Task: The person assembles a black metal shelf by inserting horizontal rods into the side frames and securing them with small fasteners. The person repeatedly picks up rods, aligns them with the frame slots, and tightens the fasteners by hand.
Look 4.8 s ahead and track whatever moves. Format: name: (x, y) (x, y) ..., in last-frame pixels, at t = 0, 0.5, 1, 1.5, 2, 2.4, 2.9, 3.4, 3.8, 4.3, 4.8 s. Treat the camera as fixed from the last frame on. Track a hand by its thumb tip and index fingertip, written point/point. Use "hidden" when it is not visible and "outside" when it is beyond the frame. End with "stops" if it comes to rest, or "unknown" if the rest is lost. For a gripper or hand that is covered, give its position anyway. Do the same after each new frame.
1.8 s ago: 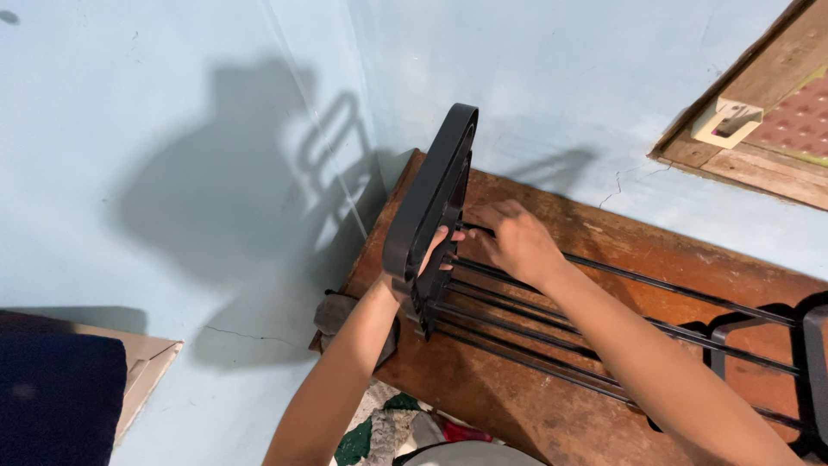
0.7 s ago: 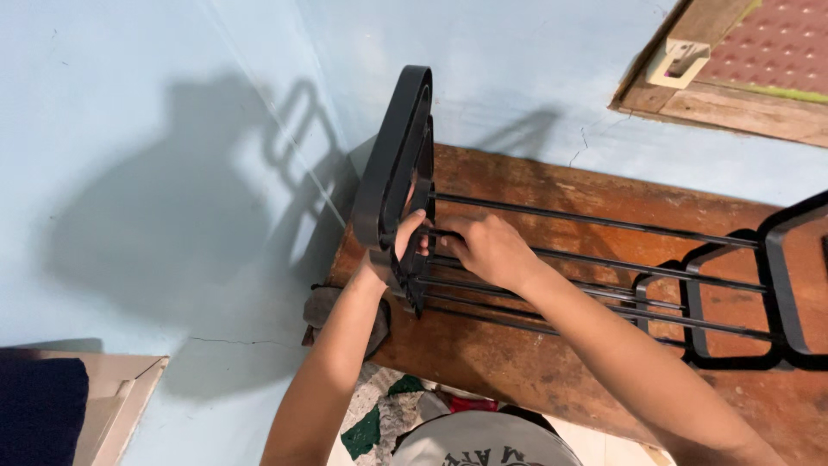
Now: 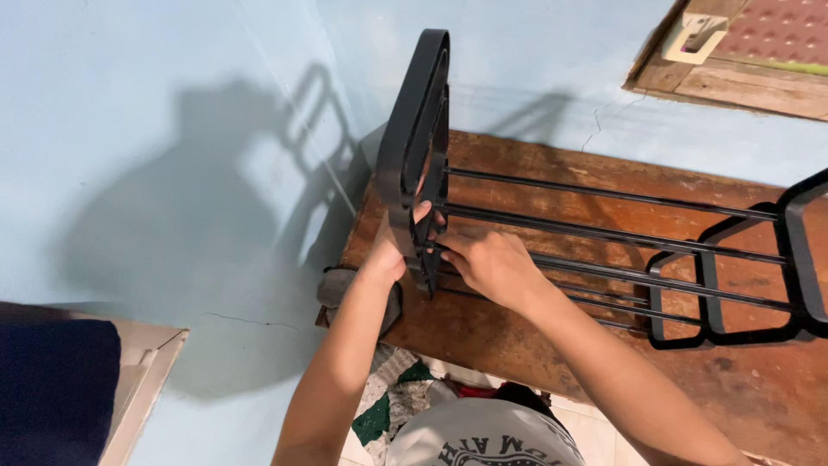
black metal rod: (612, 234) (612, 234) (612, 234) (612, 234) (613, 234) (617, 233) (624, 233) (541, 219) (541, 219) (541, 219) (614, 226)
black metal rod: (612, 273) (598, 274) (598, 270) (596, 261) (566, 217) stops
left hand: (427, 205)/(422, 178) (423, 201)/(430, 212) (425, 198)/(432, 213) (426, 197)/(434, 213) (430, 180)/(438, 204) (434, 179)/(433, 197) (433, 179)/(437, 192) (439, 169)/(442, 194) (435, 170)/(441, 188) (437, 177)/(442, 191) (424, 196)/(430, 207)
right hand: (448, 258)/(441, 242) (446, 256)/(441, 241) (442, 252)/(435, 235) (441, 249)/(434, 232) (467, 211)/(468, 206) (468, 211)/(461, 207) (469, 208)/(468, 207) (477, 178)/(469, 175) (479, 180)/(473, 176) (470, 181)/(471, 182) (466, 201)/(465, 189)

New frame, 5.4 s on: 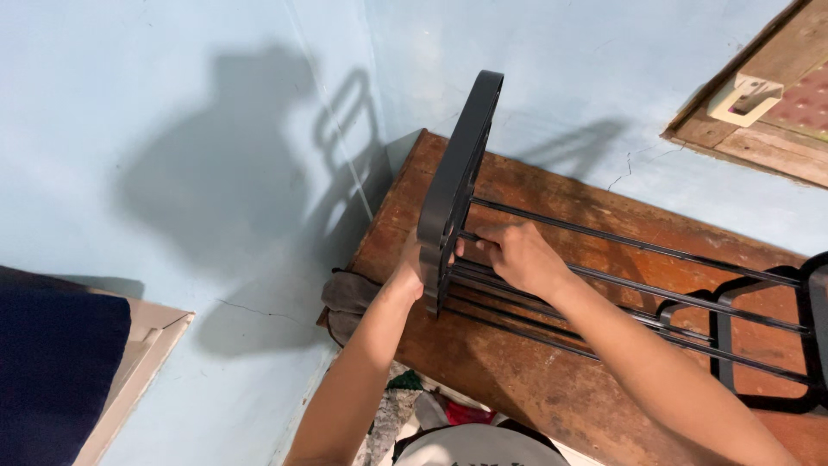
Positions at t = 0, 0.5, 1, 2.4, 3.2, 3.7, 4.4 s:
black plastic side frame: (458, 185) (454, 186) (456, 168) (451, 181) (442, 193) stops
black metal rod: (637, 243) (637, 243) (637, 243) (637, 243) (652, 246) (649, 255) (638, 244)
black metal rod: (634, 285) (633, 286) (630, 283) (633, 291) (673, 290) stops
black metal rod: (634, 329) (634, 329) (626, 338) (612, 323) stops
left hand: (448, 230)/(453, 235) (440, 238)/(449, 247) (432, 278)/(443, 270) (433, 242)/(446, 244) (469, 205)/(469, 210) (467, 203)/(471, 203) (460, 200)/(460, 202)
right hand: (486, 245)/(478, 234) (484, 255)/(477, 232) (475, 284)/(475, 264) (486, 270)/(486, 249) (510, 213)/(514, 199) (506, 216)/(490, 209) (499, 215)/(497, 209)

